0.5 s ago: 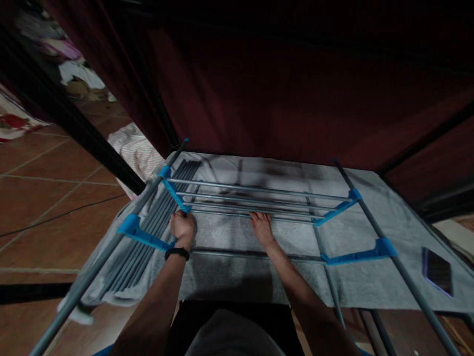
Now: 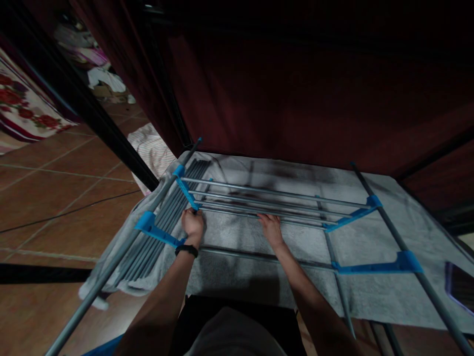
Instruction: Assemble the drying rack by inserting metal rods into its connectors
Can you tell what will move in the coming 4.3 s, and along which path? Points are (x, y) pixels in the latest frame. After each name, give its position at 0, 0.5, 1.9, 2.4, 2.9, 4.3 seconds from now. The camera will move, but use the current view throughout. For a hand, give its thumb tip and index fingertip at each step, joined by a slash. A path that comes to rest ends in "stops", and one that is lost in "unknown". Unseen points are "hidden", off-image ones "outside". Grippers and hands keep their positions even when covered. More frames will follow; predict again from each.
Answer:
right hand: (260, 221)/(255, 217) (265, 222)/(259, 219) (262, 223)/(261, 213) (326, 241)/(327, 232) (329, 239)/(330, 231) (326, 232)/(329, 233)

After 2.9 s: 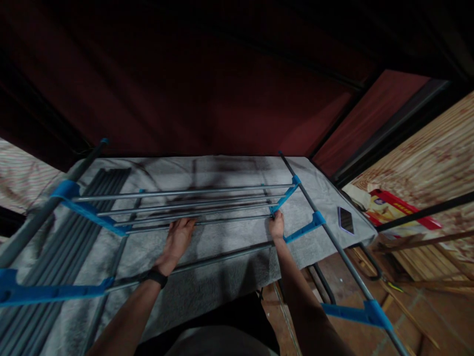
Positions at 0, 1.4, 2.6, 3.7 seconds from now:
left hand: (193, 228)/(196, 223) (190, 226)/(195, 223) (190, 226)/(195, 223) (123, 235)/(119, 240)

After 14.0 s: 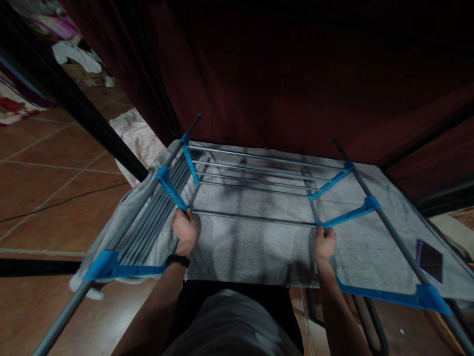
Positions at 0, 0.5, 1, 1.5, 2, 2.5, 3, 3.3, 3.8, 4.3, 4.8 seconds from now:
left hand: (188, 211)/(189, 212) (190, 214)/(187, 209) (207, 220)/(212, 211) (223, 219)/(226, 214) (220, 220)/(227, 215) (222, 220)/(229, 216) (220, 220)/(228, 216) (225, 218)/(226, 215) stops

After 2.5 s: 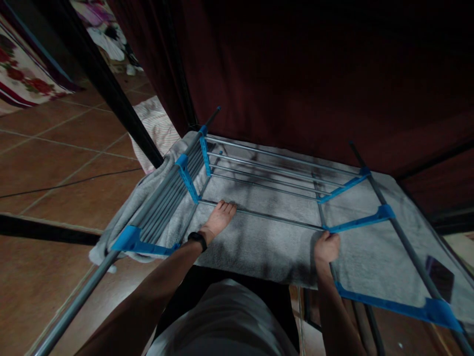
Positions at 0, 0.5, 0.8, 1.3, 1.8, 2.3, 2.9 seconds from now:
right hand: (328, 234)/(327, 234) (327, 232)/(325, 232) (327, 232)/(324, 231) (325, 235)/(324, 230) (325, 230)/(323, 225) (322, 231)/(323, 228) (285, 249)/(292, 235)

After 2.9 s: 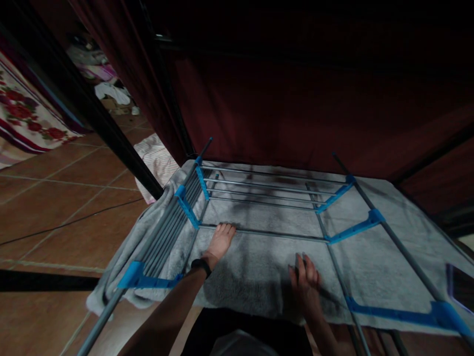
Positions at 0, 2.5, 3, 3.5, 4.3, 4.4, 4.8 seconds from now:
right hand: (293, 273)/(298, 256) (265, 289)/(262, 274) (261, 288)/(261, 272) (262, 289)/(263, 272) (293, 268)/(293, 260) (298, 268)/(298, 260) (319, 266)/(316, 262)

